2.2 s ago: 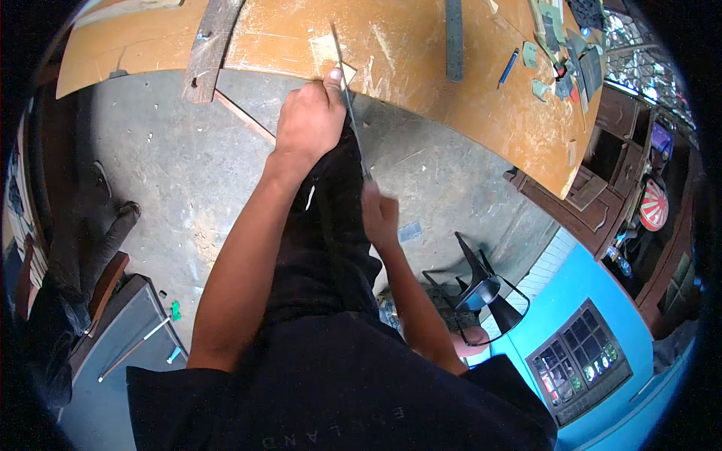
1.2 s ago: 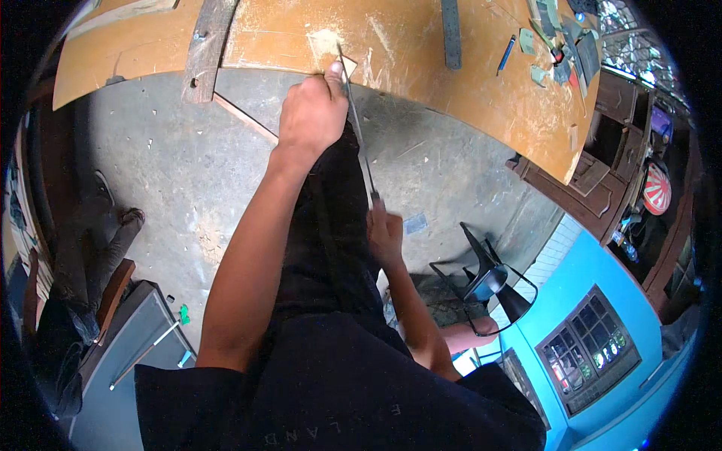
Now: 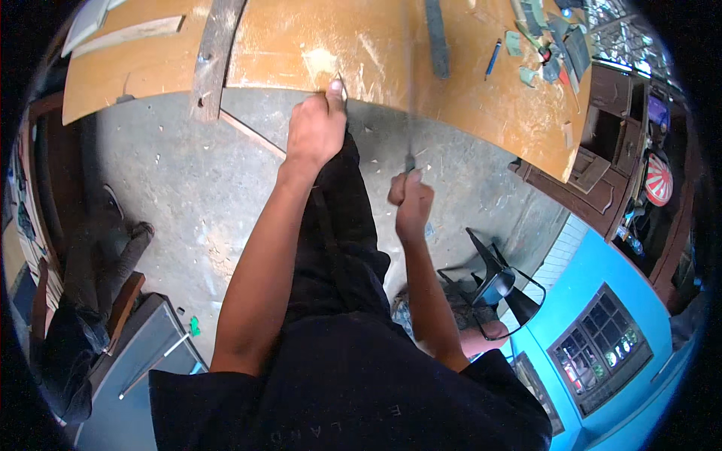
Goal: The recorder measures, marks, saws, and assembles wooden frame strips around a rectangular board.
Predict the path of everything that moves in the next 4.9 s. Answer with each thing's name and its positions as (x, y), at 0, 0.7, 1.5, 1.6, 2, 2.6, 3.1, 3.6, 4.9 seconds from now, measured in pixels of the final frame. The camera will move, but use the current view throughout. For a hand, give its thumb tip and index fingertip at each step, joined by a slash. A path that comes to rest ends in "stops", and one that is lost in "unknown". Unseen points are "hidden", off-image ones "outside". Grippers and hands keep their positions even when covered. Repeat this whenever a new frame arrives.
thin hand saw: (410, 118) (506, 3) outside outside outside outside outside outside (533, 23)
left hand: (336, 82)/(330, 112) (389, 21)/(367, 32) outside outside outside outside outside outside outside
right hand: (410, 171)/(402, 203) (463, 71)/(463, 84) (452, 43)/(462, 50) (454, 45)/(465, 52) (462, 44)/(476, 49) outside outside (451, 14)/(468, 10) (527, 35)/(531, 33)

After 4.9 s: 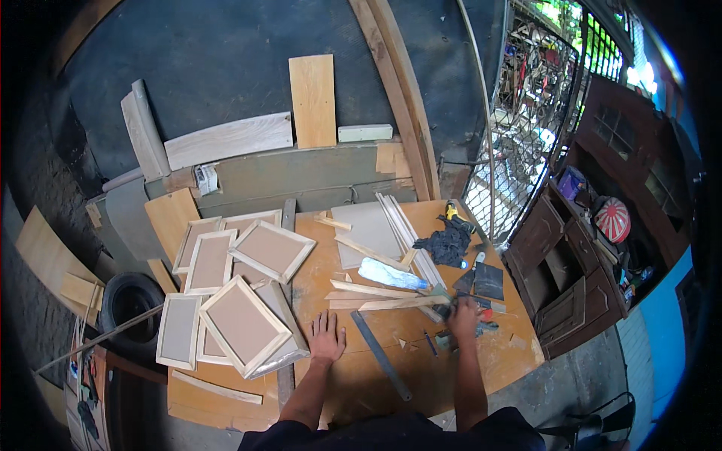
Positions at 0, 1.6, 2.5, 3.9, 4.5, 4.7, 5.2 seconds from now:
thin hand saw: (447, 310) (453, 330) stops
right hand: (455, 308)/(456, 304) (384, 332)/(389, 327) stops

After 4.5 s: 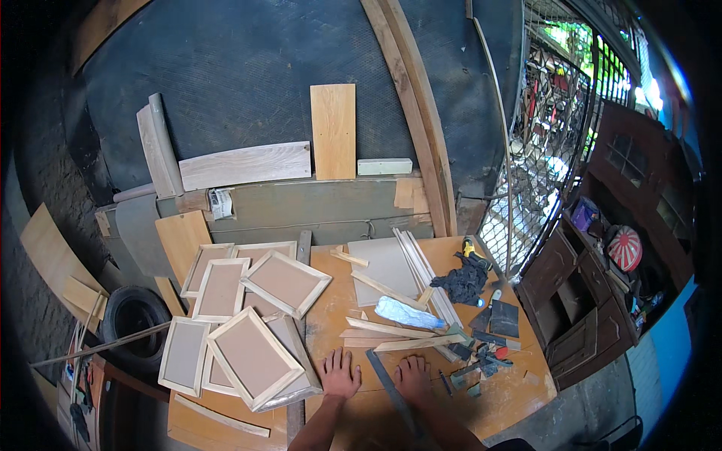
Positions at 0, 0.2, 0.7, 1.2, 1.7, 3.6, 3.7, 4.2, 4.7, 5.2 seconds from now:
thin hand saw: (467, 370) (467, 370) (467, 370) (467, 370) (467, 370) (467, 370) (467, 370) (467, 370) (480, 355) (474, 352)
left hand: (358, 368)/(348, 353) (358, 368)/(348, 353) (358, 368)/(348, 353) (358, 369)/(348, 354) (360, 370)/(348, 352) (358, 414)/(356, 404) stops
right hand: (398, 371)/(403, 364) (397, 371)/(402, 364) (398, 370)/(403, 365) (398, 371)/(403, 365) (397, 372)/(405, 360) (437, 381)/(440, 380) (437, 381)/(439, 380) (430, 378)/(431, 375) (447, 356)/(449, 347) (423, 351)/(421, 338)

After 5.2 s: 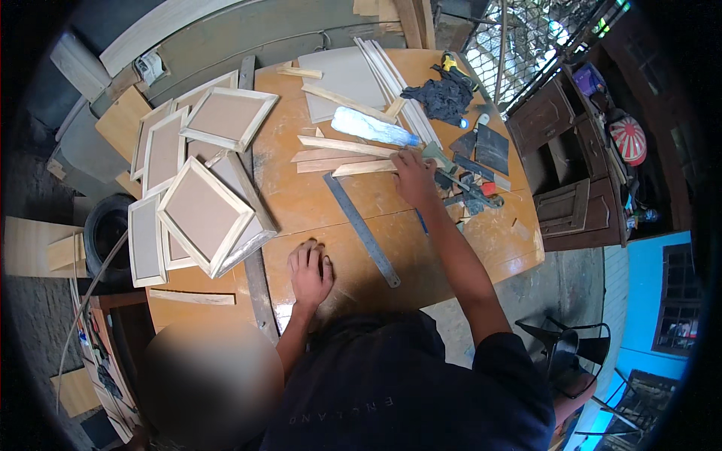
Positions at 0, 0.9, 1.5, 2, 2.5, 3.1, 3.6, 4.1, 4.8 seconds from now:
mitred wooden strip: (376, 167) (519, 255) (487, 303) (432, 326) (321, 280) (357, 249) (375, 139) (372, 147) (373, 185)
mitred wooden strip: (349, 147) (349, 147) (349, 147) (349, 147) (349, 147) (349, 147) (349, 147) (349, 147) (326, 153)
left hand: (325, 258)/(320, 245) (383, 301)/(364, 266) (394, 321)/(389, 320) (323, 310)/(322, 317) (328, 269)/(328, 269) (284, 249)/(287, 246) (288, 262)/(292, 259) (269, 245)/(272, 245) (316, 244)/(318, 240)
right hand: (397, 175)/(395, 159) (507, 280)/(515, 274) (487, 320)/(494, 313) (439, 338)/(448, 330) (352, 291)/(356, 271) (388, 272)/(391, 253) (403, 164)/(409, 153) (398, 173)/(407, 155) (396, 218)/(402, 201)

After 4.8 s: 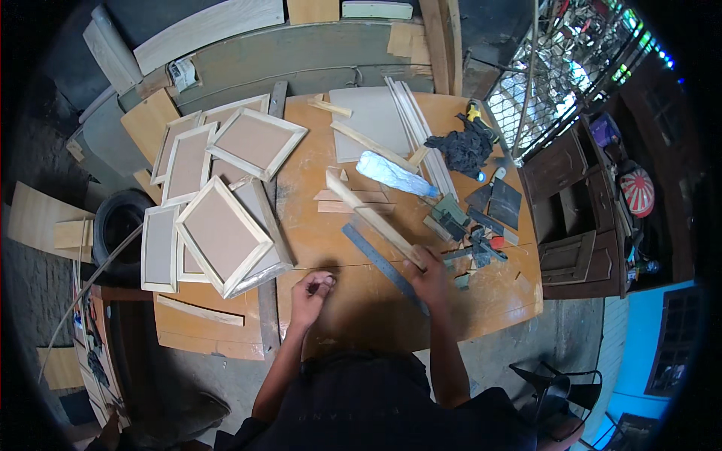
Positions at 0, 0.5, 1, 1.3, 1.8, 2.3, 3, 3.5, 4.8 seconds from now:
mitred wooden strip: (389, 232) (379, 206) (390, 208) stops
pale wooden strip: (375, 147) (375, 147) (365, 142) (371, 147) (437, 128) (440, 136) stops
grey rectangular board: (369, 122) (369, 122) (369, 122) (369, 122) (369, 122) (369, 122) (432, 96) (449, 202) (389, 308)
left hand: (327, 279)/(329, 275) (316, 292)/(318, 291) (307, 287)/(307, 285) (307, 288)/(308, 282) (303, 287)/(302, 283) (295, 286)/(296, 284) (311, 284)/(312, 282) (334, 290)/(334, 285) (300, 268)/(300, 269)
right hand: (406, 262)/(414, 247) (400, 218)/(404, 201) (388, 168)/(393, 157) (393, 179)/(398, 172) (439, 160)/(445, 157) (384, 152)/(402, 150) (459, 161)/(467, 154) (467, 261)/(468, 255) (427, 269)/(432, 266)

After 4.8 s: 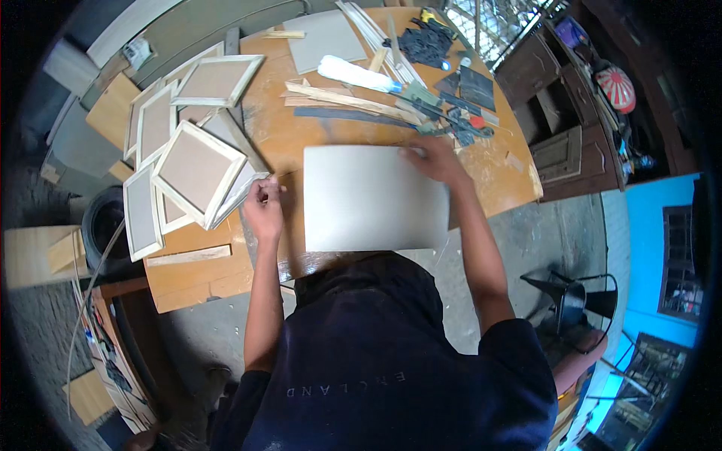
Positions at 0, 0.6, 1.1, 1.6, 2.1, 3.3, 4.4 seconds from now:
mitred wooden strip: (363, 105) (363, 105) (339, 99) (367, 72) (400, 124) (414, 194) (412, 199)
mitred wooden strip: (319, 92) (319, 92) (307, 88) (346, 60) (362, 66) stops
grey rectangular board: (375, 198) (352, 203) (352, 203) (352, 203) (352, 203) (352, 203) (343, 214)
left hand: (274, 179)/(276, 183) (324, 211)/(320, 203) (312, 210)/(311, 210) (315, 204)/(314, 203) (367, 212)/(374, 184) (376, 207)/(378, 184) (339, 213)/(317, 178)
right hand: (404, 151)/(409, 148) (380, 127)/(382, 117) (362, 117)/(362, 101) (391, 85)/(389, 71) (409, 137)/(407, 128) (408, 185)/(419, 181) (410, 186)/(421, 193)

